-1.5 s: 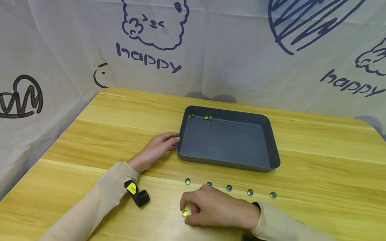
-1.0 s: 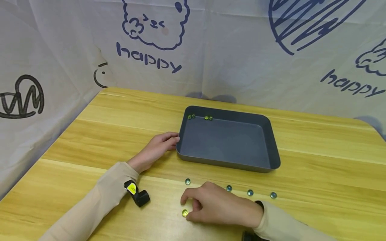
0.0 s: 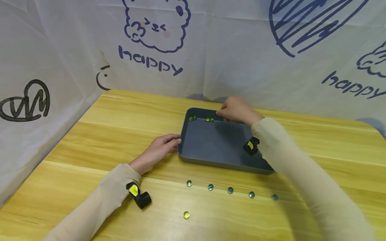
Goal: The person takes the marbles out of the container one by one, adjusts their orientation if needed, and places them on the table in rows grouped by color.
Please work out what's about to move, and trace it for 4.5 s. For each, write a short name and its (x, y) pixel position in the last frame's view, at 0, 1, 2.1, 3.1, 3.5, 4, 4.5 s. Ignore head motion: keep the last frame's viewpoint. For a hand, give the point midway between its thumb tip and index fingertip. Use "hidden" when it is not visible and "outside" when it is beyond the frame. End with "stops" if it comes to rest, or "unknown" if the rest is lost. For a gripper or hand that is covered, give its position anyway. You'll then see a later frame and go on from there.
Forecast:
yellow glass marble: (212, 120) hidden (210, 113) (213, 146) (212, 167) (213, 184) (212, 199)
right hand: (217, 117) (208, 121) (208, 115) (211, 148) (211, 166) (211, 182) (209, 196)

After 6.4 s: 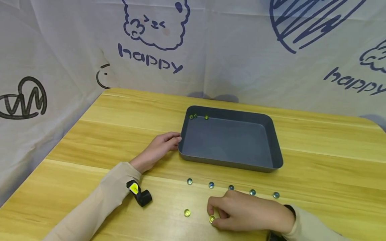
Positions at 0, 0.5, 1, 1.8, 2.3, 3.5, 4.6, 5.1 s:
right hand: (209, 217) (208, 217) (208, 216) (209, 217) (215, 204) (209, 114) (204, 119) (206, 113)

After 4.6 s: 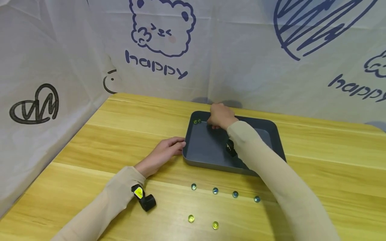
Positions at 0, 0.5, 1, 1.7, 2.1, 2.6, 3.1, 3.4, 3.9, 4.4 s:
yellow glass marble: hidden (212, 117) (216, 116) (233, 144) (243, 168) (242, 191) (242, 209) (240, 220) (240, 228) (238, 227)
right hand: (208, 123) (210, 118) (214, 118) (229, 147) (239, 169) (238, 190) (238, 208) (235, 218) (234, 225) (234, 226)

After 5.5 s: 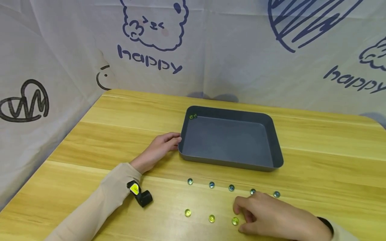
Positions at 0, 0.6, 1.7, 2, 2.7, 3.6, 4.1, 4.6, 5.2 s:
yellow-green glass marble: (195, 116) (195, 116) (195, 116) (195, 116) hidden hidden (215, 117) (230, 131) (248, 157)
right hand: (233, 220) (235, 190) (201, 112) (198, 114) (193, 117) (203, 116) (214, 121) (227, 131) (245, 157)

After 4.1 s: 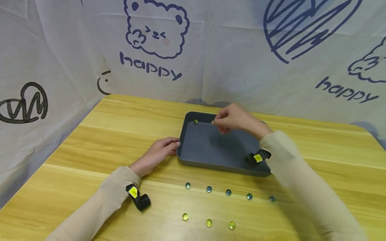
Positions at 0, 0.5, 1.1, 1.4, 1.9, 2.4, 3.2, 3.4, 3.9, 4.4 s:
yellow-green glass marble: (213, 123) (228, 135) (245, 160) (246, 173) (250, 193) (255, 214) (254, 225) stops
right hand: (212, 126) (225, 136) (242, 161) (242, 173) (246, 191) (251, 212) (250, 223) stops

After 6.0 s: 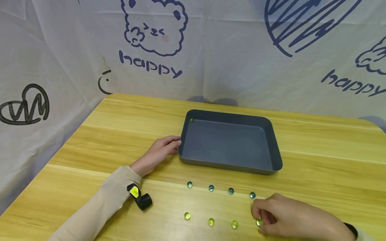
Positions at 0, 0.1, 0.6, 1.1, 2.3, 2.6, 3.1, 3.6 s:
right hand: (252, 221) (252, 220) (252, 219) (252, 219) (266, 184) (256, 145) (228, 113) (196, 117)

